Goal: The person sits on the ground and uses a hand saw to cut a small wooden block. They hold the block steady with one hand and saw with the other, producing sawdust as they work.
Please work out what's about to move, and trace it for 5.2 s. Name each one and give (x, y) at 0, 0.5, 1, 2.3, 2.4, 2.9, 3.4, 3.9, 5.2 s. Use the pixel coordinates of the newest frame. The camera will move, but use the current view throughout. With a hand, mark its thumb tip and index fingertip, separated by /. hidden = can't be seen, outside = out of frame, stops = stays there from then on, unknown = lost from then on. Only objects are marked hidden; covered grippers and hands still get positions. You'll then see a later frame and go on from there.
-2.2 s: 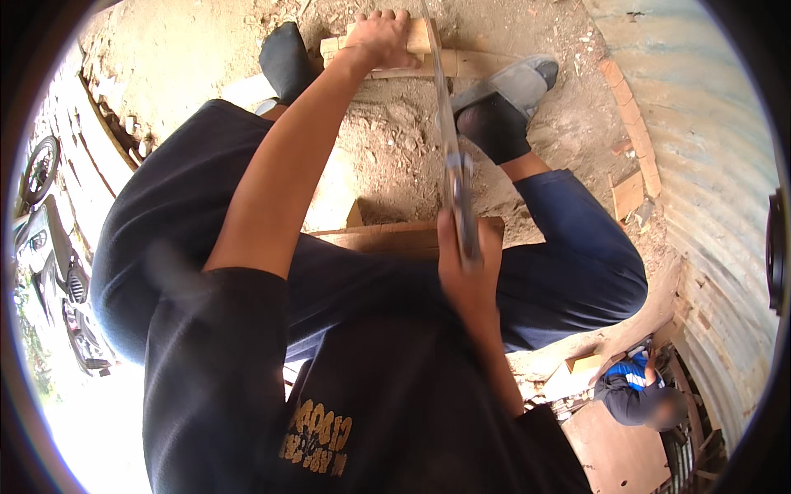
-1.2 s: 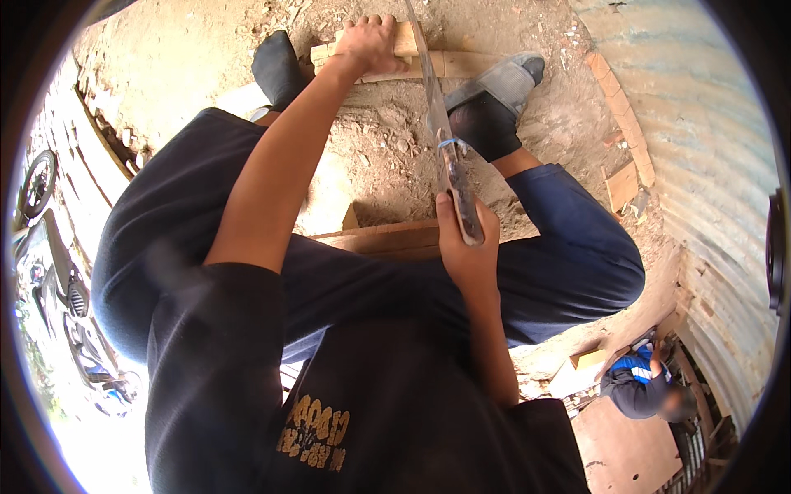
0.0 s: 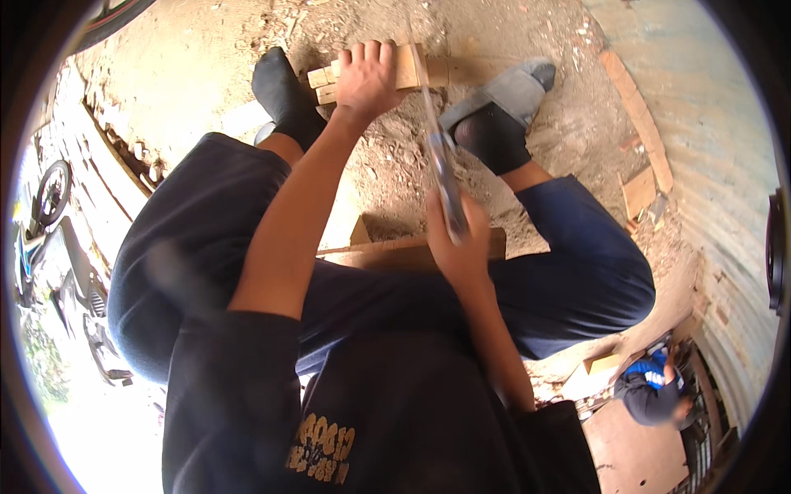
hand saw: (433, 126) (458, 241) (444, 143) (421, 86) (427, 118) (424, 100) (423, 90) (424, 107) (434, 127)
left hand: (404, 85)/(386, 43) (410, 81)/(389, 40) (393, 31)/(380, 45) (392, 42)/(380, 54) (390, 41)/(381, 49) (392, 43)/(383, 53) (390, 42)/(382, 50) (391, 40)/(384, 50) (394, 33)/(381, 42)
right hand: (431, 200)/(435, 206) (450, 301)/(453, 307) (441, 209)/(446, 222) (417, 153)/(416, 159) (423, 169)/(423, 177) (422, 152)/(420, 157) (418, 154)/(420, 158) (420, 151)/(420, 154) (428, 172)/(429, 181)

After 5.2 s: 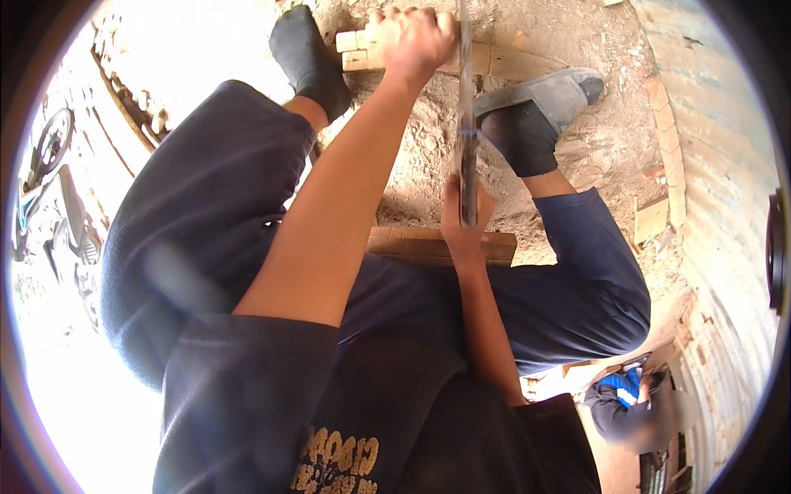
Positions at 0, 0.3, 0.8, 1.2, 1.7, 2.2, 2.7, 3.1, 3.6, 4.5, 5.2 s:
hand saw: (467, 121) (468, 124) (476, 81) (480, 57) (467, 129) (476, 61) (462, 125) (461, 117) (457, 54) (462, 103) (462, 98)
left hand: (443, 12)/(425, 18) (447, 10)/(426, 18) (446, 10)/(428, 21) (448, 14)/(432, 23) (445, 9)/(426, 19) (445, 13)/(427, 24) (439, 14)/(417, 27) (443, 10)/(408, 24) (435, 10)/(408, 31) stops
right hand: (452, 168)/(452, 176) (455, 175)/(455, 187) (460, 142)/(458, 158) (459, 138)/(456, 137) (455, 163)/(455, 165) (452, 130)/(452, 140) (449, 165)/(448, 176) (447, 160)/(449, 161) (441, 135)/(448, 114) (445, 140)/(447, 129) (447, 155)/(446, 156)

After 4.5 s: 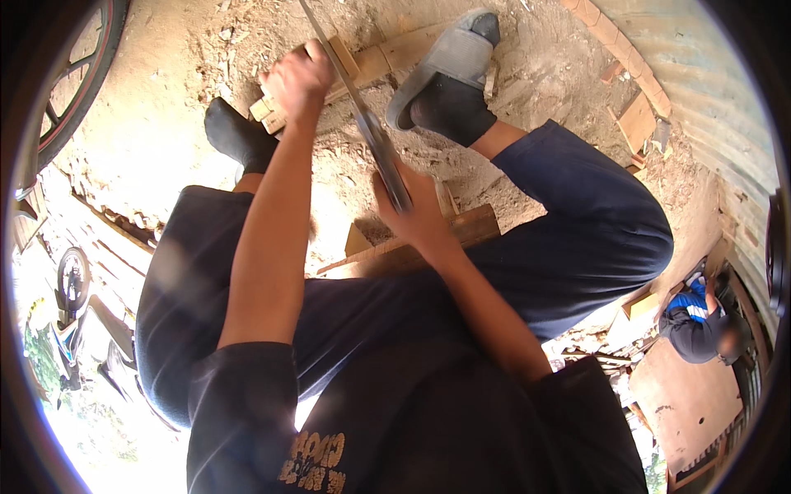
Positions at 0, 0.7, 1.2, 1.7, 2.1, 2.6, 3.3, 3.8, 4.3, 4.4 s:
hand saw: (363, 114) (361, 109) (350, 87) (367, 115) (353, 92) (361, 117) (373, 133) (391, 176) (369, 92) (389, 135)
left hand: (307, 43)/(307, 74) (309, 47)/(310, 75) (308, 49)/(304, 72) (309, 46)/(314, 75) (312, 45)/(309, 73) (307, 48)/(304, 74) (310, 49)/(312, 75) (311, 42)/(312, 66) (315, 37)/(315, 60) (317, 34)/(321, 57)
right hand: (364, 153)/(364, 143) (374, 165)/(376, 166) (367, 160)/(367, 140) (381, 171)/(382, 170) (368, 153)/(366, 136) (373, 173)/(375, 157) (385, 190)/(388, 197) (410, 241)/(413, 238) (389, 159)/(395, 165) (399, 186)/(407, 195)

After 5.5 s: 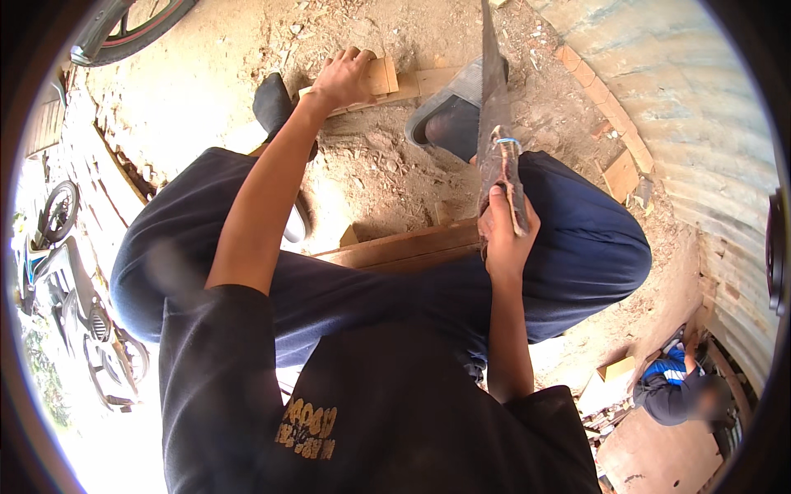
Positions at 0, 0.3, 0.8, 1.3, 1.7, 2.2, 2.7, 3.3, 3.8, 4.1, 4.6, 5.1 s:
hand saw: (498, 130) (486, 125) (450, 132) (419, 139) (423, 136) (421, 134) (434, 136) (420, 134) (426, 148) (441, 146) (423, 135) (418, 156)
left hand: (376, 100)/(369, 54) (382, 92)/(374, 64) (371, 84)/(364, 68) (374, 79)/(363, 82) outside/(398, 492) outside outside (378, 103)/(363, 64) (391, 86)/(371, 69) stops
right hand: (496, 187)/(489, 190) (483, 184)/(480, 194) (454, 195)/(453, 202) (427, 202)/(433, 204) (426, 196)/(429, 195) (433, 192)/(438, 203) (436, 189)/(440, 197) (427, 190)/(429, 198) (434, 210)/(439, 223) (444, 212)/(449, 224) (428, 199)/(432, 208) (420, 226)/(427, 238)

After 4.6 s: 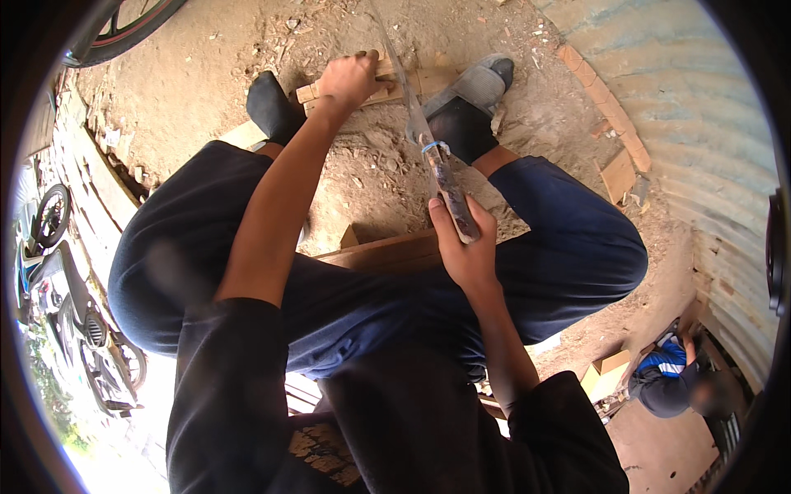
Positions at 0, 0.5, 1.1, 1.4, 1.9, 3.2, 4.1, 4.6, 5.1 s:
hand saw: (428, 138) (423, 159) (431, 199) (442, 208) (436, 181) (405, 114) (404, 129) (398, 86) (406, 133)
right hand: (434, 203)/(437, 212) (426, 232)/(433, 243) (434, 266)/(445, 285) (447, 270)/(450, 281) (438, 252)/(447, 264) (407, 173)/(414, 187) (402, 169)/(410, 185) (400, 150)/(403, 155) (406, 187)/(411, 196)

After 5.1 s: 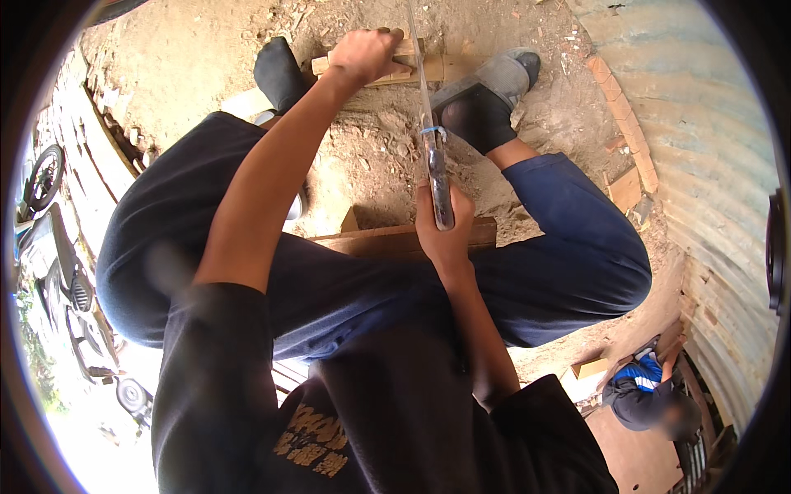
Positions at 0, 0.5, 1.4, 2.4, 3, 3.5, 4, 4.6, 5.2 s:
hand saw: (429, 121) (423, 85) (427, 125) (430, 101) (435, 131) (432, 131) (435, 137) (441, 159) (435, 147)
left hand: (408, 68)/(389, 42) (410, 62)/(388, 38) (407, 72)/(390, 44) (408, 68)/(387, 43) (406, 64)/(386, 37) (403, 65)/(386, 37) (406, 62)/(385, 38) (412, 51)/(383, 42) (401, 57)/(377, 42)
right hand: (422, 178)/(425, 188) (417, 146)/(417, 159) (420, 181)/(422, 188) (426, 167)/(429, 181) (430, 198)/(432, 210) (424, 197)/(427, 211) (427, 203)/(431, 217) (432, 220)/(435, 233) (425, 210)/(430, 225)

